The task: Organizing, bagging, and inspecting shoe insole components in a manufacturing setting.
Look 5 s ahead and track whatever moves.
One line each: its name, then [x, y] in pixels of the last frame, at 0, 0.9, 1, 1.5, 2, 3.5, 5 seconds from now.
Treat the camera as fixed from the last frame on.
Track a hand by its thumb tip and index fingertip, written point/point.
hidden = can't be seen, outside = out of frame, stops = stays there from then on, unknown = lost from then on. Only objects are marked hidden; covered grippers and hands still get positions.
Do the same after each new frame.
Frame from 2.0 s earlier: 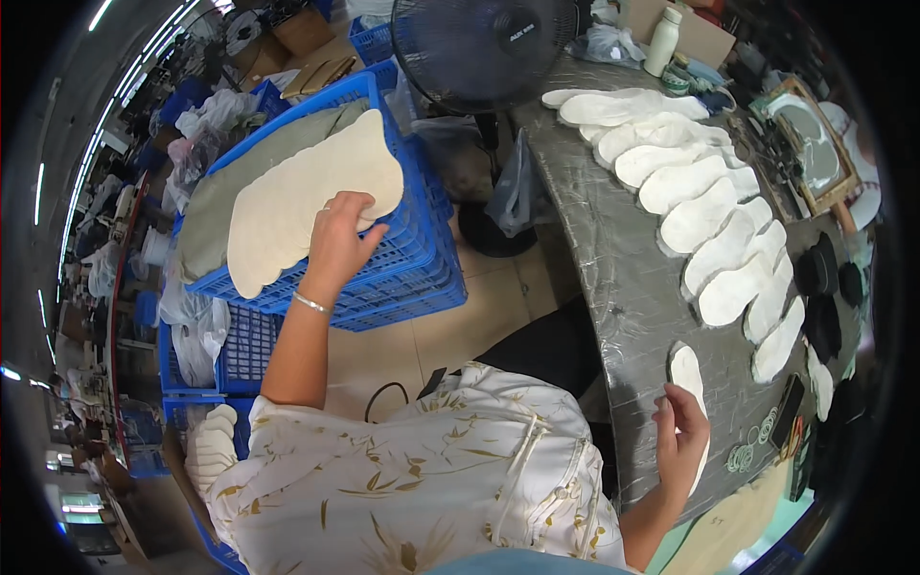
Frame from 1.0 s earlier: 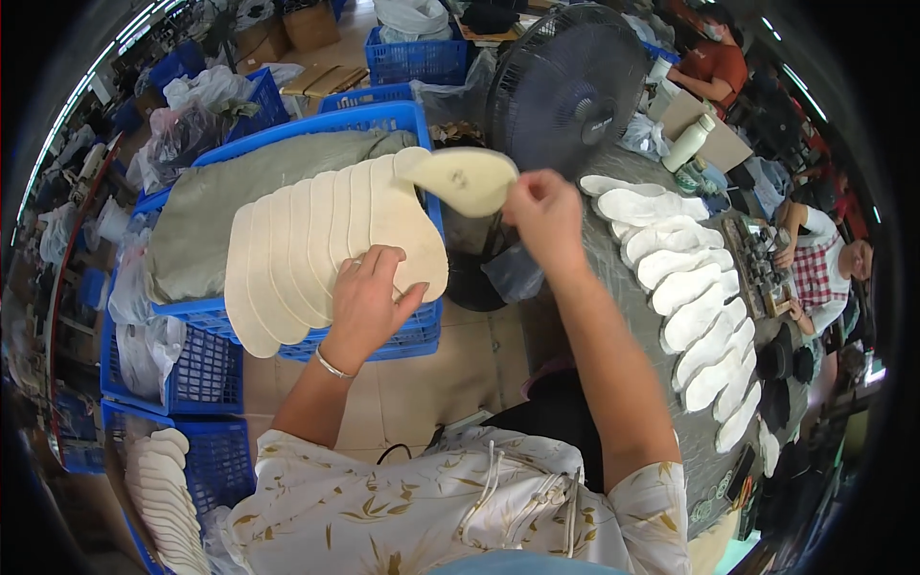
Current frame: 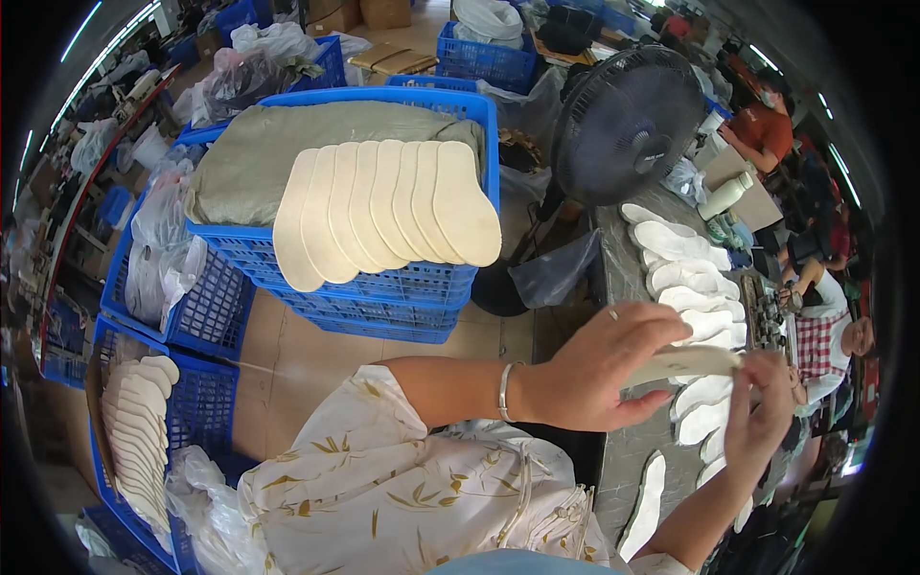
beige foam insole marked 5T: [681, 364] [644, 381] [625, 386] [613, 388] [610, 387] [604, 388] [648, 404]
left hand: [662, 394]/[688, 334] [643, 387]/[659, 361] [600, 353]/[610, 309] [466, 277]/[435, 229] [468, 277]/[437, 228] [476, 276]/[457, 227] [646, 410]/[655, 396]
right hand: [743, 375]/[747, 365] [682, 398]/[685, 387] [685, 399]/[688, 391] [679, 397]/[682, 389] [676, 398]/[678, 390] [670, 398]/[672, 389] [661, 417]/[671, 408]

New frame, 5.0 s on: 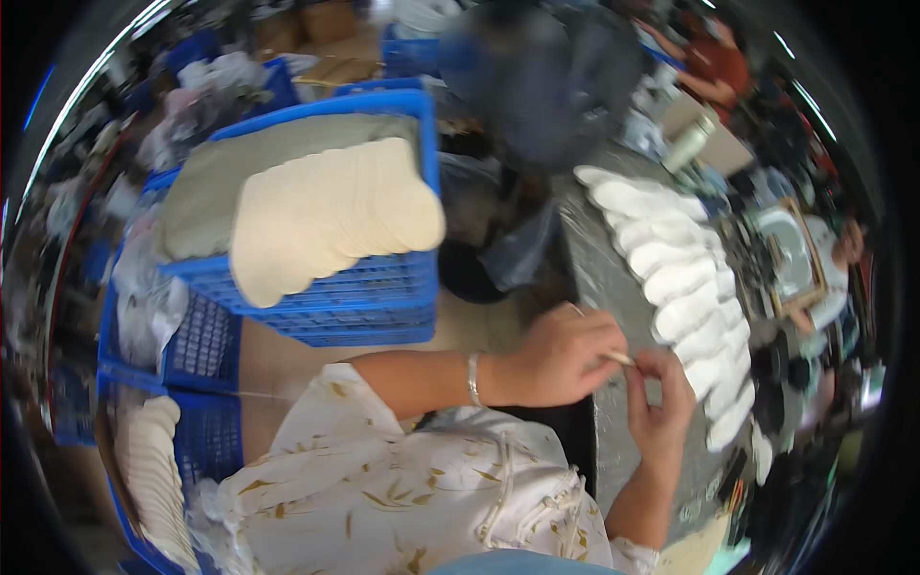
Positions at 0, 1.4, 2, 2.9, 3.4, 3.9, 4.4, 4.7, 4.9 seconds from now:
beige foam insole marked 5T: [615, 358] [746, 424] [655, 482] [643, 468] stops
left hand: [612, 365]/[618, 347] [709, 386]/[725, 338] [645, 393]/[648, 391] [657, 374]/[654, 370] [657, 373]/[656, 370] [653, 380]/[651, 377] [661, 398]/[659, 381] [661, 409]/[658, 391] [658, 410]/[656, 392]
right hand: [633, 369]/[641, 357] [772, 475]/[773, 467] [638, 550]/[636, 550] [629, 531]/[621, 525] [627, 530]/[623, 527] [623, 530]/[616, 527] [634, 531]/[625, 530] stops

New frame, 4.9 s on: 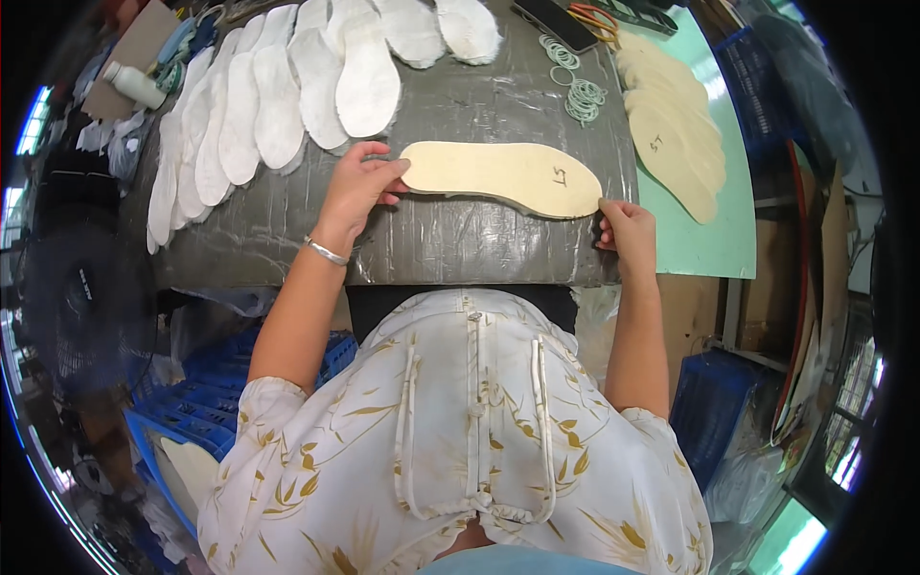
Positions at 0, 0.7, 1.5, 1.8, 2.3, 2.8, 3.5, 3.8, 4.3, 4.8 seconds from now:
beige foam insole marked 5T: [500, 174] [500, 173] [470, 159] [458, 164] [455, 167] [454, 167] [461, 164] [466, 165] [458, 150] [425, 162]
white fleece insole: [498, 169] [498, 169] [498, 169] [400, 172] [403, 172] [401, 172] [402, 162] [403, 148] [403, 120] [416, 103]
left hand: [406, 160]/[388, 150] [411, 165]/[401, 155] [417, 181]/[407, 170] [415, 180]/[411, 170] [422, 182]/[421, 165] [423, 179]/[428, 166] [422, 186]/[433, 166] [416, 188]/[425, 159] [454, 186]/[466, 154] [348, 176]/[368, 138]
right hand: [602, 201]/[599, 211] [601, 192]/[617, 198] [456, 191]/[448, 119] [451, 195]/[440, 129] [455, 196]/[437, 135] [454, 196]/[435, 137] [459, 197]/[440, 137] [459, 197]/[441, 137] [452, 190]/[442, 119] [509, 178]/[513, 127]

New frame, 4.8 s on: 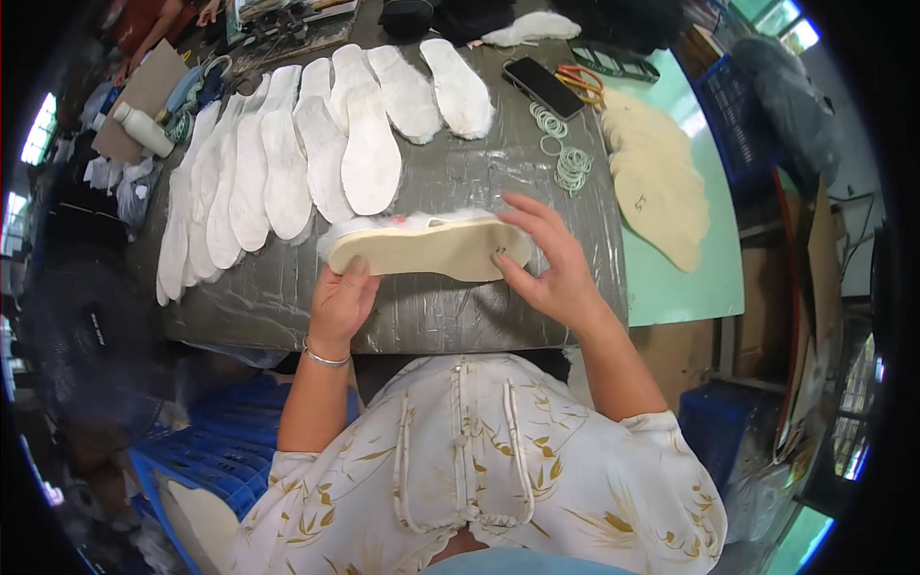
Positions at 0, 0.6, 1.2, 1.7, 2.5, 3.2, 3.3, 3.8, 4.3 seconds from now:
beige foam insole marked 5T: [428, 252] [429, 283] [414, 272] [426, 289] [448, 264] [428, 266] [430, 265] [447, 275] [486, 247]
white fleece insole: [424, 221] [421, 264] [427, 255] [455, 292] [447, 275] [410, 280] [410, 278] [456, 286] [499, 261]
left hand: [359, 263]/[376, 228] [354, 302]/[384, 267] [354, 191]/[381, 152] [472, 231]/[481, 216] [445, 290]/[449, 257] [446, 254]/[441, 259] [445, 254]/[449, 251] [446, 282]/[459, 244] [479, 274]/[477, 210]
right hand: [502, 262]/[505, 217] [472, 277]/[458, 260] [489, 220]/[467, 185] [501, 249]/[486, 233] [482, 272]/[478, 262] [475, 270]/[475, 258] [477, 269]/[471, 252] [542, 260]/[550, 234] [508, 254]/[518, 245]

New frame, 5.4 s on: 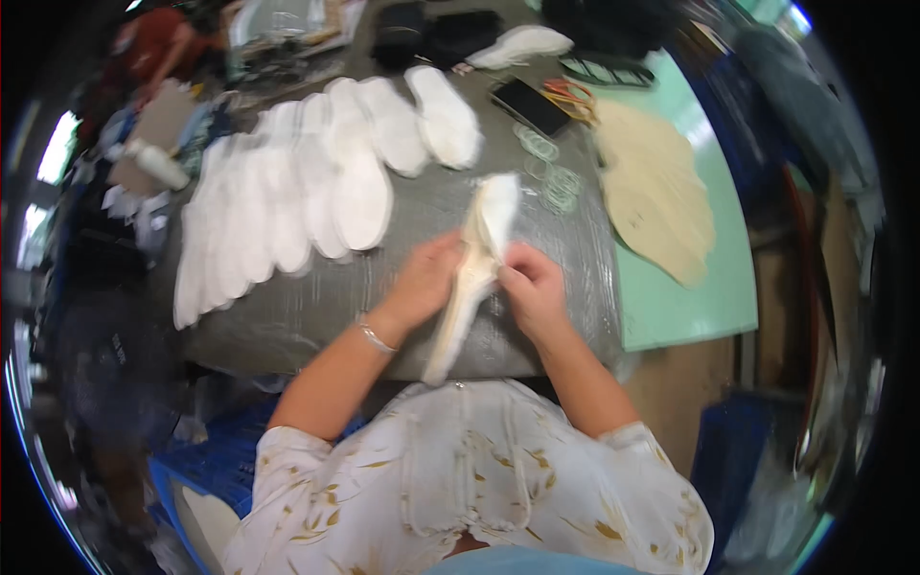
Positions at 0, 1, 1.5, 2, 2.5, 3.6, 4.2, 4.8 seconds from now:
beige foam insole marked 5T: [469, 267] [456, 273] [419, 258] [440, 203] [435, 226] [458, 235] [468, 261] [461, 289]
white fleece insole: [477, 276] [469, 285] [438, 288] [447, 289] [455, 369] [449, 305] [459, 313] [473, 313]
left hand: [465, 247]/[485, 242] [450, 265]/[480, 248] [472, 196]/[472, 209] [416, 143]/[416, 167] [397, 145]/[400, 167] [395, 186]/[517, 206] [392, 264]/[529, 249] [443, 385]/[518, 251]
right hand: [497, 271]/[497, 272] [517, 220]/[512, 204] [494, 219]/[481, 206] [473, 369]/[470, 354] [503, 436]/[491, 435] [517, 284]/[485, 271] [523, 292]/[505, 280] [517, 297]/[510, 285]

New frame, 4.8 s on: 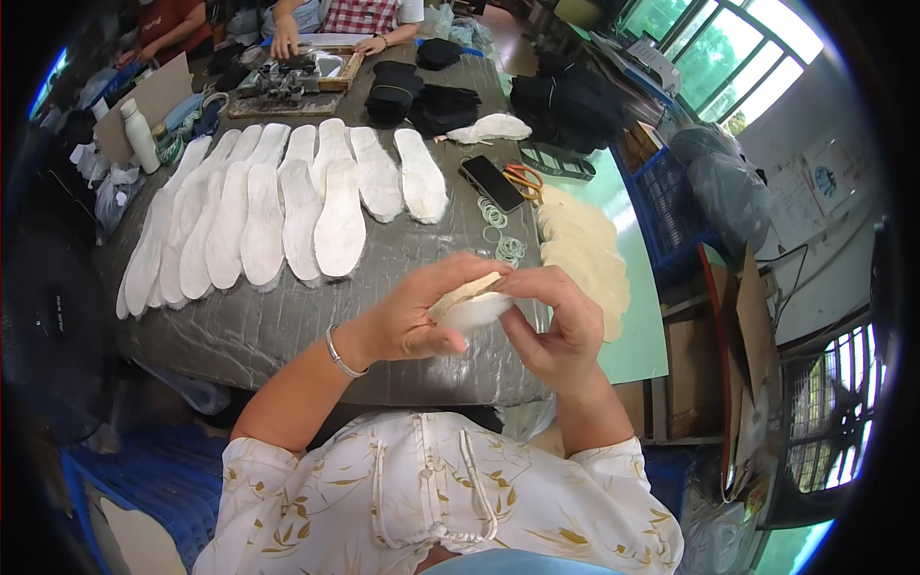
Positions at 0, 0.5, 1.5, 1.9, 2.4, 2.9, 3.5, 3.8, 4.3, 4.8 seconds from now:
beige foam insole marked 5T: [466, 293] [470, 292] [485, 286] [445, 274] [446, 275] [444, 280] [437, 282] [438, 283] [441, 276] [443, 283]
white fleece insole: [474, 312] [474, 312] [459, 306] [427, 294] [426, 292] [426, 293] [423, 299] [423, 300] [429, 294] [430, 299]
left hand: [462, 361]/[506, 271] [491, 351]/[507, 276] [419, 321]/[452, 265] [341, 237]/[399, 213] [328, 230]/[389, 207] [321, 233]/[390, 207] [299, 230]/[361, 199] [299, 232]/[365, 202] [391, 282]/[393, 247] [376, 291]/[381, 258]
right hand: [499, 306]/[507, 290] [499, 308]/[507, 293] [488, 302]/[499, 274] [471, 312]/[473, 302] [475, 312]/[478, 305] [473, 311]/[481, 304] [483, 314]/[487, 312] [484, 311]/[492, 306] [485, 311]/[492, 292] [505, 323]/[508, 312]

